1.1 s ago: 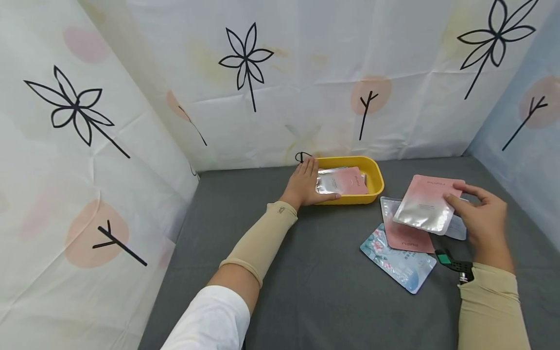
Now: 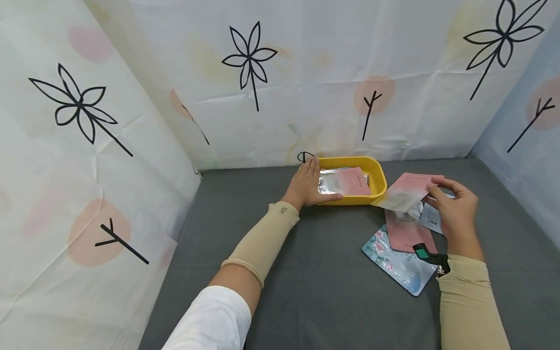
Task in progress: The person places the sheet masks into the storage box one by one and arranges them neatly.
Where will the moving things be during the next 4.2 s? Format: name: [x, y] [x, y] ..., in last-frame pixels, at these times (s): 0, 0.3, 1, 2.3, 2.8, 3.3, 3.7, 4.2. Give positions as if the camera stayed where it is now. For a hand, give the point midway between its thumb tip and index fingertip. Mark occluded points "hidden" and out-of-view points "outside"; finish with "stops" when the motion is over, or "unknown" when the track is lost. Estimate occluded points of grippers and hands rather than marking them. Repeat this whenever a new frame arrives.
pink and silver sheet mask packet: [409, 193] [408, 192] [410, 190] [409, 183] [405, 182] [375, 179] [349, 182] [349, 182]
right hand: [431, 181] [433, 181] [438, 177] [442, 178] [438, 177] [413, 182] [403, 185] [430, 183]

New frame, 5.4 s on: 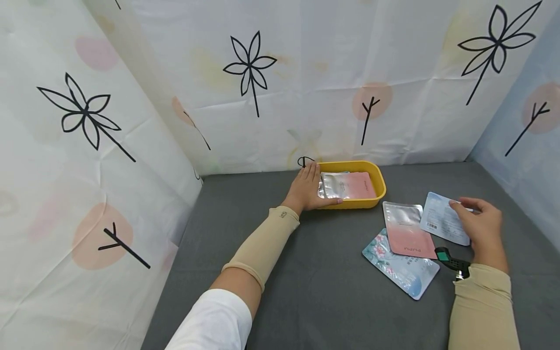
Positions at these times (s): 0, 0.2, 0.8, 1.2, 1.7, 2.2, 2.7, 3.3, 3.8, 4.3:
pale blue sheet mask packet with printed text: [446, 218] [446, 218] [446, 218] [446, 217] [445, 216] [444, 219] [434, 214] [429, 208] [426, 204] [424, 196]
right hand: [461, 202] [464, 205] [465, 211] [463, 213] [460, 216] [461, 216] [456, 211] [451, 203] [447, 195] [443, 187]

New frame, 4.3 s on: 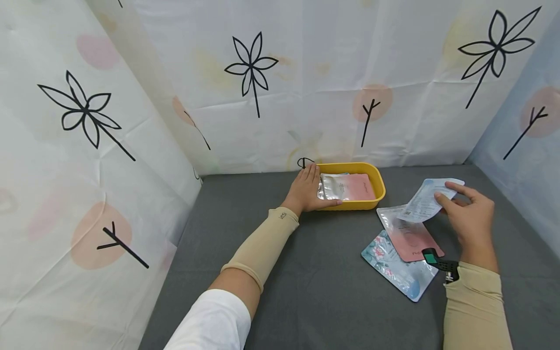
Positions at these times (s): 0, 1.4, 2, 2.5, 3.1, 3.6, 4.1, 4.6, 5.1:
pale blue sheet mask packet with printed text: [429, 199] [418, 185] [416, 183] [418, 180] [410, 184] [387, 186] [361, 185] stops
right hand: [442, 190] [432, 178] [427, 179] [431, 176] [425, 179] [419, 180] [410, 185] [395, 189] [381, 193]

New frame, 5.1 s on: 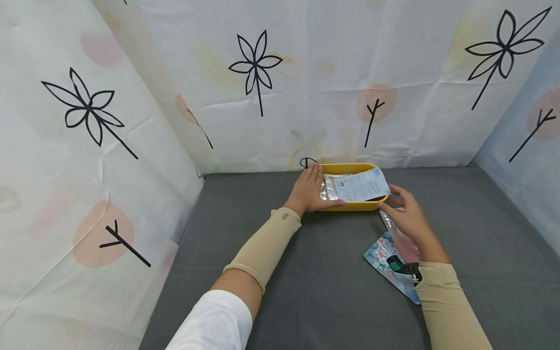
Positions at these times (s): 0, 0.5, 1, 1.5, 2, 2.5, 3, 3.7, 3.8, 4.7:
pale blue sheet mask packet with printed text: [361, 186] [349, 189] stops
pink and silver sheet mask packet: [403, 239] [403, 239] [403, 239] [403, 239] [403, 239] [410, 234] [409, 235] [410, 237] [411, 236] [417, 227]
right hand: [385, 194] [383, 194] [393, 194] [414, 208] [416, 219] [413, 222] [411, 221] [411, 216] [412, 214] [427, 202]

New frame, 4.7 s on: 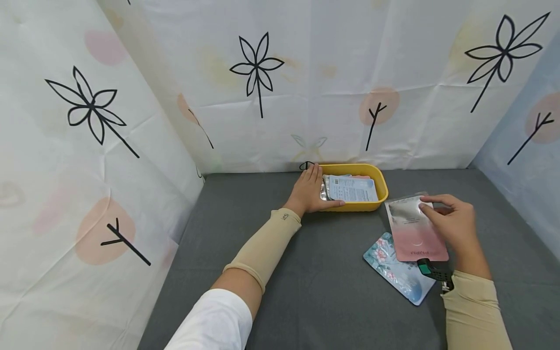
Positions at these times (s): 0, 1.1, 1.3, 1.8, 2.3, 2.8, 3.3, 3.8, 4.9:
pink and silver sheet mask packet: [416, 227] [417, 189] [417, 186] [409, 185] [405, 188] [397, 188] [349, 188] stops
right hand: [425, 203] [445, 181] [443, 179] [432, 181] [430, 182] [430, 183] [422, 186] [409, 189] [385, 201]

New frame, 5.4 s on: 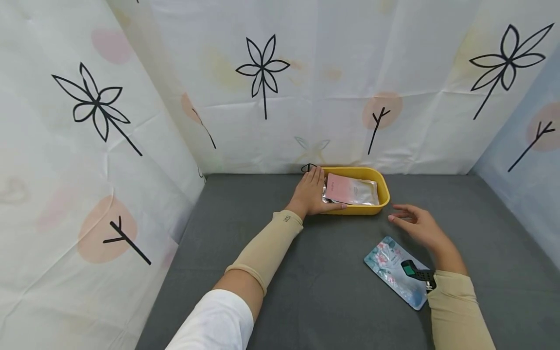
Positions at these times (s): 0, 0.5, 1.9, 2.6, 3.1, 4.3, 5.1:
blue floral sheet mask packet: [402, 273] [402, 273] [401, 273] [403, 274] [403, 274] [392, 244] [384, 219]
right hand: [391, 214] [393, 245] [390, 257] [391, 253] [393, 250] [387, 221] [391, 201]

